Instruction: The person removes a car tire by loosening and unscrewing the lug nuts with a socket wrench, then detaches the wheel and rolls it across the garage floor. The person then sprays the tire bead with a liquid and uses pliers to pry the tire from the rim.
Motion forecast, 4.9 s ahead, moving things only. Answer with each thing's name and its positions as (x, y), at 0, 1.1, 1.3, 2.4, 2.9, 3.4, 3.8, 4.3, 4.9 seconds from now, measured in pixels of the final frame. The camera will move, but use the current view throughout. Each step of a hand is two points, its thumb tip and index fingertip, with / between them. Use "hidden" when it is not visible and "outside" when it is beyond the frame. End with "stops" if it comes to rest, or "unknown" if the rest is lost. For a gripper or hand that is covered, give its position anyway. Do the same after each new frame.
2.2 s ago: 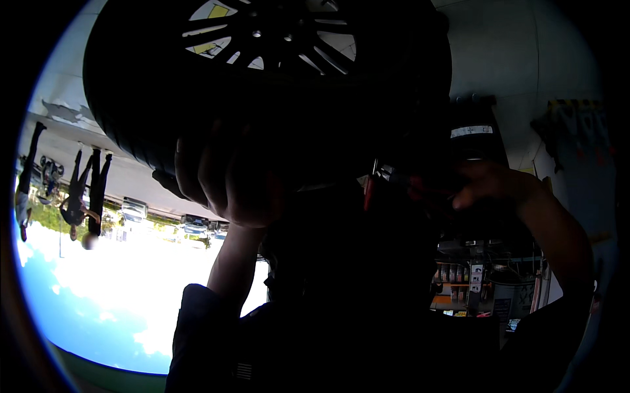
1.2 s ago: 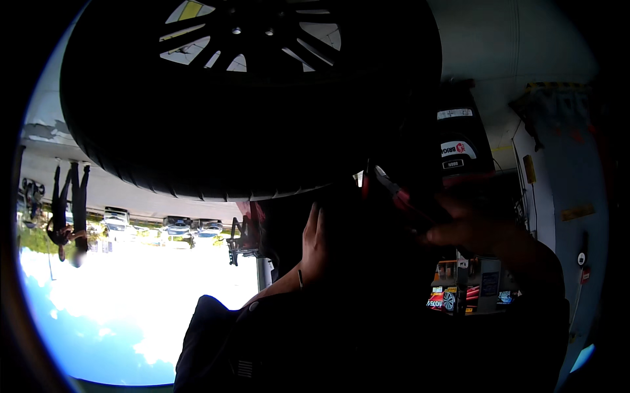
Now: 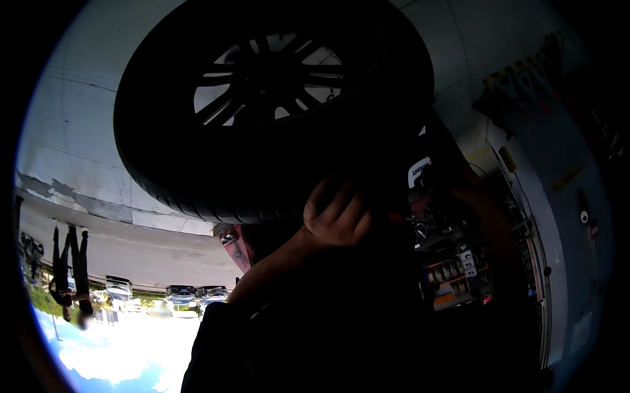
black car wheel with tire: (274, 106) (366, 83) (355, 82) (379, 74) (346, 83) (315, 100) (308, 109) (309, 114) (305, 121)
red and black handled pliers: hidden (467, 112) (468, 107) (471, 113) (455, 122) (467, 140) (473, 133) (487, 126) (482, 127)
small red-handled valve core screwdriver: (396, 217) (469, 184) (475, 181) hidden (412, 226) (413, 230) (416, 239) (422, 245) (416, 248)
left hand: (375, 200)/(364, 198) (460, 173)/(446, 166) (460, 168)/(453, 165) (459, 181)/(450, 175) (408, 209)/(395, 203) (406, 220)/(393, 212) (404, 225)/(396, 220) (411, 231)/(401, 226) (405, 234)/(396, 228)
right hand: (445, 188)/(441, 155) (470, 135)/(473, 112) (473, 129)/(477, 108) (485, 149)/(470, 125) (458, 153)/(460, 123) (489, 170)/(478, 160) (504, 159)/(497, 151) (523, 151)/(514, 140) (520, 148)/(510, 134)

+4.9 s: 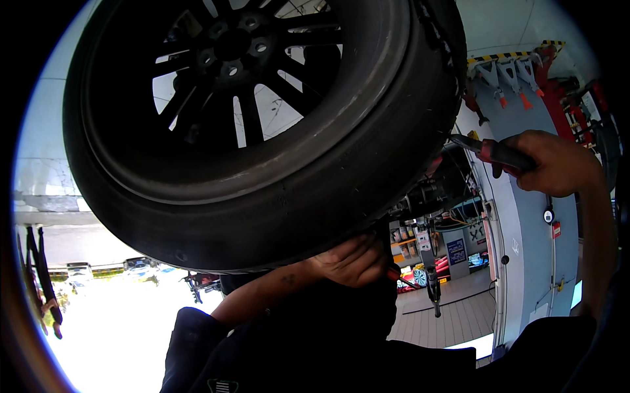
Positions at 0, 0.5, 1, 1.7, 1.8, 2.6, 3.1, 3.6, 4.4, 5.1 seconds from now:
black car wheel with tire: (261, 108) (259, 109) (255, 112) (250, 106) (252, 105) (263, 94) (256, 78) (269, 85) (253, 99) (206, 127)
red and black handled pliers: (489, 151) (479, 146) (474, 149) (447, 173) (456, 173) (450, 147) (439, 166) (429, 179) (470, 175) (427, 173)
small red-handled valve core screwdriver: (396, 276) (391, 269) (387, 270) (389, 269) (391, 268) (431, 175) (384, 244) (225, 179) (301, 169) (288, 211)
left hand: (383, 257)/(374, 253) (379, 252)/(369, 248) (378, 253)/(366, 251) (381, 246)/(371, 246) (384, 246)/(373, 247) (426, 179)/(431, 154) (369, 239)/(372, 234) (209, 183)/(221, 134) (275, 172)/(273, 140) (253, 199)/(240, 180)
right hand: (528, 192)/(517, 168) (510, 178)/(500, 149) (501, 187)/(490, 147) (443, 204)/(444, 187) (453, 205)/(453, 188) (474, 176)/(451, 162) (461, 198)/(435, 190) (457, 218)/(421, 181) (483, 208)/(477, 184) (411, 169)/(419, 174)

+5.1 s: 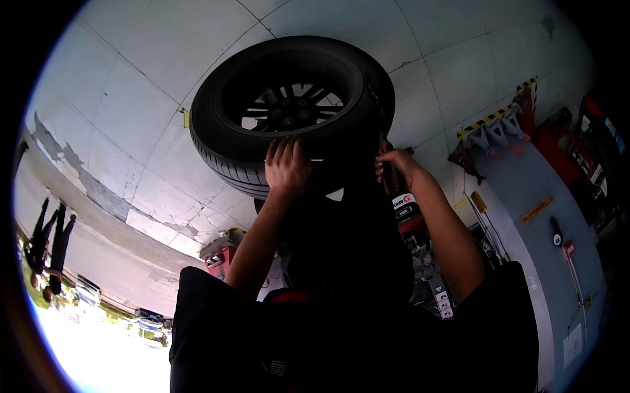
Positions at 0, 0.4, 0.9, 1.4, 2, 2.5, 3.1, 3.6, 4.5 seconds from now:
black car wheel with tire: (292, 116) (306, 113) (332, 114) (357, 115) (355, 117) (355, 118) (355, 111) (346, 104) (332, 99)
red and black handled pliers: (386, 159) (434, 180) (393, 178) (446, 157) (407, 151) (408, 146) (412, 133) (422, 112) (470, 178)
small red-handled valve core screwdriver: (313, 160) (370, 127) (360, 135) (358, 146) (359, 147) (358, 146) (378, 132) (370, 125) (390, 112)
left hand: (300, 151)/(298, 138) (363, 124)/(356, 116) (353, 131)/(350, 122) (347, 138)/(351, 125) (346, 139)/(352, 125) (345, 137)/(351, 124) (369, 126)/(369, 115) (362, 108)/(363, 99) (386, 104)/(387, 90)
right hand: (377, 158)/(381, 160) (431, 172)/(426, 173) (397, 180)/(392, 173) (438, 177)/(436, 155) (405, 169)/(413, 155) (407, 165)/(413, 152) (411, 146)/(418, 137) (421, 122)/(428, 123) (457, 187)/(465, 180)

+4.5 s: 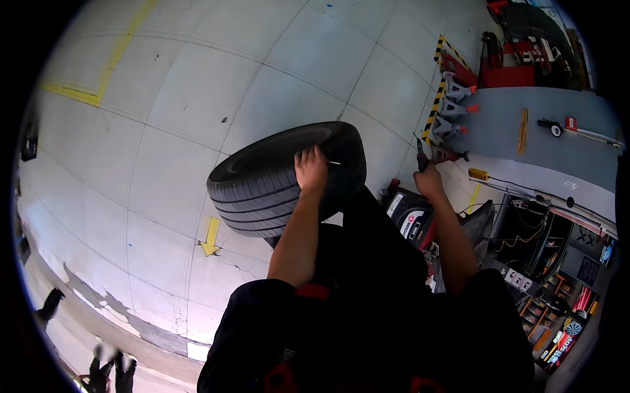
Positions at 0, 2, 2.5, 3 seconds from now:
black car wheel with tire: (287, 179) (494, 327) stops
red and black handled pliers: (422, 159) (459, 280) (449, 273) (454, 313)
small red-handled valve core screwdriver: (331, 162) outside outside (423, 377)
left hand: (325, 159)/(318, 150) (485, 355)/(478, 336) (475, 343)/(469, 330) (480, 322)/(475, 304)
right hand: (416, 174)/(423, 165) (445, 279)/(481, 255) (438, 276)/(462, 248) (469, 336)/(432, 342)

